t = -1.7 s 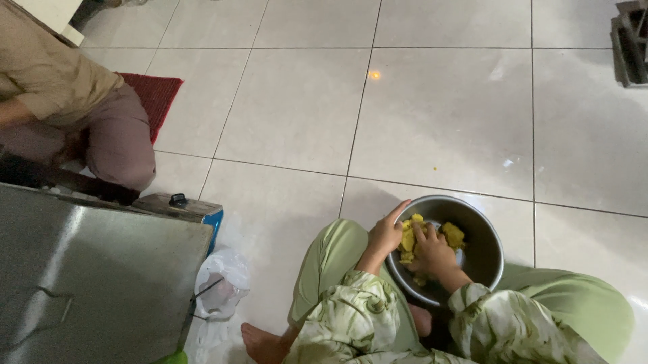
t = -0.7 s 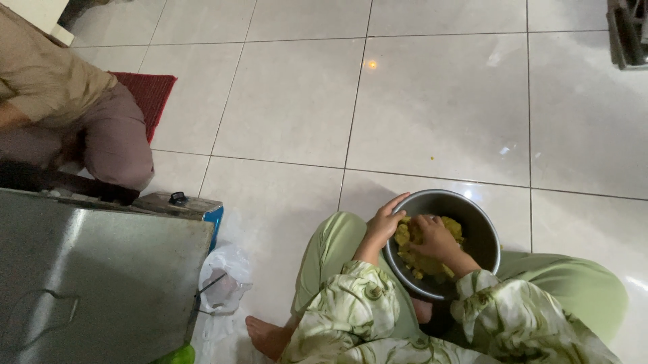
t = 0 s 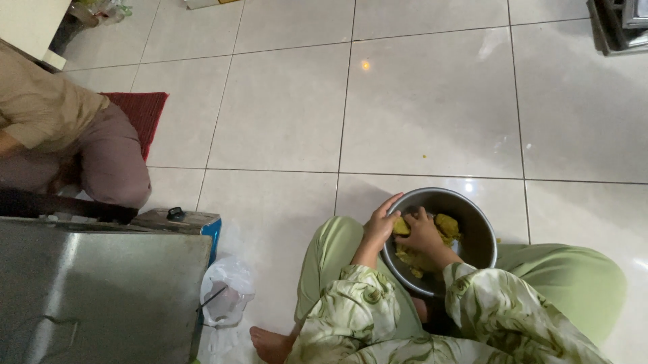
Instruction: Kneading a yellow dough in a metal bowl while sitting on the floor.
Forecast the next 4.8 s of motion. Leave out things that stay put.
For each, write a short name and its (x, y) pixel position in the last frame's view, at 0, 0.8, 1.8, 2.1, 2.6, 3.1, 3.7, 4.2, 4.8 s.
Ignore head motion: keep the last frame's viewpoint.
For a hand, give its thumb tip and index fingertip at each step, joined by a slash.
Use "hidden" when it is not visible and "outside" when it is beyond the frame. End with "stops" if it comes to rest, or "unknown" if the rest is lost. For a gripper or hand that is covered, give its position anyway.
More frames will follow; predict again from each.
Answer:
yellow dough: (425, 241) (429, 239) (428, 237) (430, 239) (430, 249) (432, 240) (428, 251) (428, 245) (426, 254)
right hand: (395, 243)/(408, 222) (397, 245)/(405, 223) (402, 254)/(398, 241) (401, 246)/(399, 229) (399, 251)/(412, 227) (410, 269)/(400, 233) (420, 266)/(414, 235) (410, 270)/(402, 234) (423, 238)/(429, 227)

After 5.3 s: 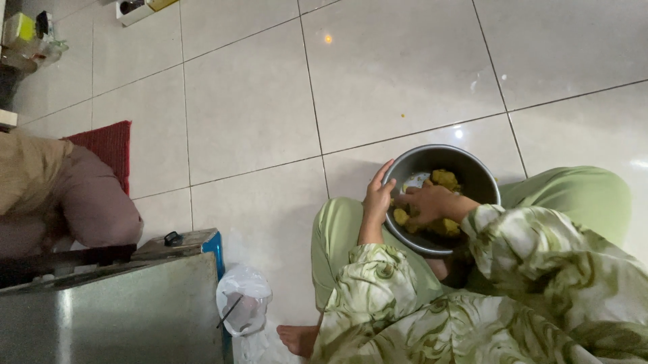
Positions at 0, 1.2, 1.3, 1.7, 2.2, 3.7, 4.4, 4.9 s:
left hand: (393, 180)/(392, 160) (421, 188)/(415, 175) (425, 189)/(411, 181) (426, 177)/(420, 176) (425, 197)/(429, 192) (420, 181)/(412, 185) (420, 183)/(412, 184) (419, 195)/(402, 195)
right hand: (409, 221)/(401, 196) (440, 208)/(441, 180) (439, 198)/(452, 172) (424, 182)/(431, 172) (433, 211)/(431, 195) (437, 182)/(440, 179) (434, 196)/(437, 187) (445, 201)/(444, 190)

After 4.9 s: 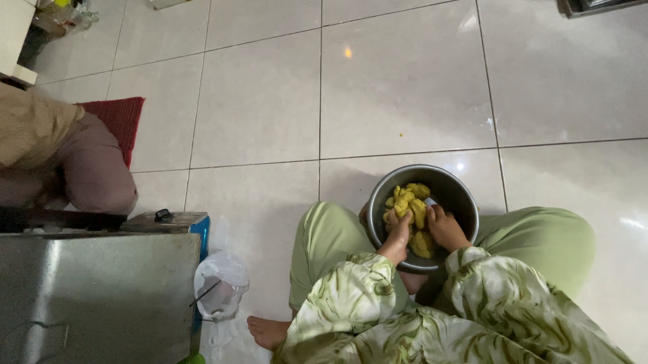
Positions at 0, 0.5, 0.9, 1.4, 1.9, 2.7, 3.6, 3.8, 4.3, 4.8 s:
yellow dough: (412, 214) (414, 215) (410, 200) (409, 200) (414, 206) (417, 211) (413, 212) (413, 218) (414, 228) (416, 213)
left hand: (407, 210)/(391, 209) (408, 205)/(390, 209) (412, 200)/(407, 200) (409, 203)/(410, 205) (411, 197)/(391, 182) (402, 189)/(393, 186) (411, 203)/(409, 203) (412, 200)/(407, 206) (410, 191)/(407, 202) (416, 217)/(415, 207)
right hand: (432, 225)/(432, 214) (429, 203)/(430, 217) (420, 195)/(420, 198) (422, 200)/(421, 201) (421, 183)/(428, 182) (416, 178)/(423, 184) (413, 227)/(424, 200) (409, 229)/(418, 202) (418, 220)/(420, 202) (417, 243)/(417, 208)

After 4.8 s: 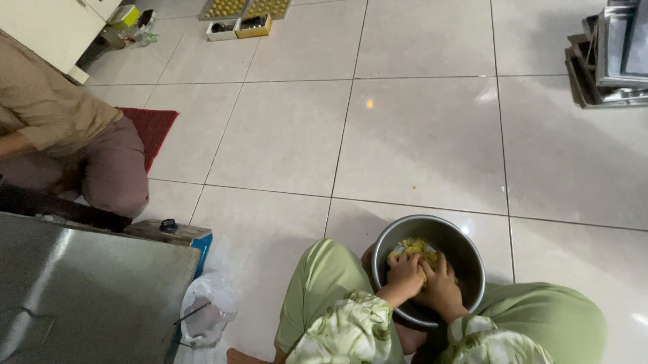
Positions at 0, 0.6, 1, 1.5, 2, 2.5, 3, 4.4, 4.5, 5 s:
left hand: (418, 268)/(418, 258) (414, 263)/(414, 263) (411, 274)/(414, 257) (413, 261)/(415, 262) (420, 264)/(416, 251) (421, 253)/(421, 247) (418, 249)/(406, 243) (414, 256)/(410, 263) (413, 256)/(409, 265) (417, 266)/(424, 259)
right hand: (416, 295)/(420, 259) (431, 285)/(434, 260) (419, 296)/(419, 249) (415, 288)/(420, 257) (417, 295)/(420, 254) (423, 273)/(427, 255) (425, 253)/(441, 247) (423, 270)/(426, 262) stops

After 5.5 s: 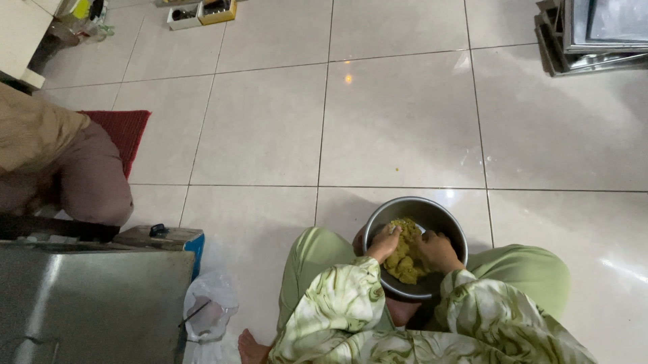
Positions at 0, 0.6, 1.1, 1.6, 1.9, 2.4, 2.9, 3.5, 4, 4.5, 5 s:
yellow dough: (405, 252) (411, 252) (406, 239) (408, 244) (412, 249) (413, 252) (407, 251) (404, 258) (403, 244) (406, 247) (403, 254)
left hand: (400, 225)/(391, 225) (404, 228)/(403, 227) (407, 234)/(405, 230) (404, 226)/(405, 228) (406, 236)/(410, 227) (401, 250)/(408, 241) (378, 232)/(376, 213) (378, 227)/(376, 210) (375, 222)/(373, 205) (379, 226)/(379, 208) (384, 226)/(382, 208)
right hand: (420, 246)/(423, 239) (422, 232)/(426, 227) (413, 246)/(415, 231) (417, 230)/(425, 226) (418, 246)/(419, 238) (423, 238)/(431, 240) (410, 249)/(411, 232) (398, 270)/(383, 239) (394, 275)/(386, 240) (390, 254)/(394, 234) (385, 240)/(394, 224)

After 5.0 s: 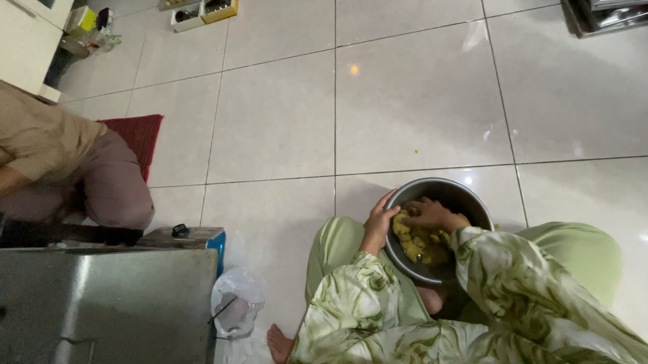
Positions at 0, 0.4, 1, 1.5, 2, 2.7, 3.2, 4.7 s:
yellow dough: (421, 235) (432, 231) (434, 225) (430, 230) stops
right hand: (401, 222)/(409, 205) (420, 269)/(405, 243) (398, 239)/(399, 223) (415, 237)/(409, 214) (413, 249)/(392, 220) (423, 240)/(424, 212) (418, 251)/(396, 222) (431, 236)/(449, 212)

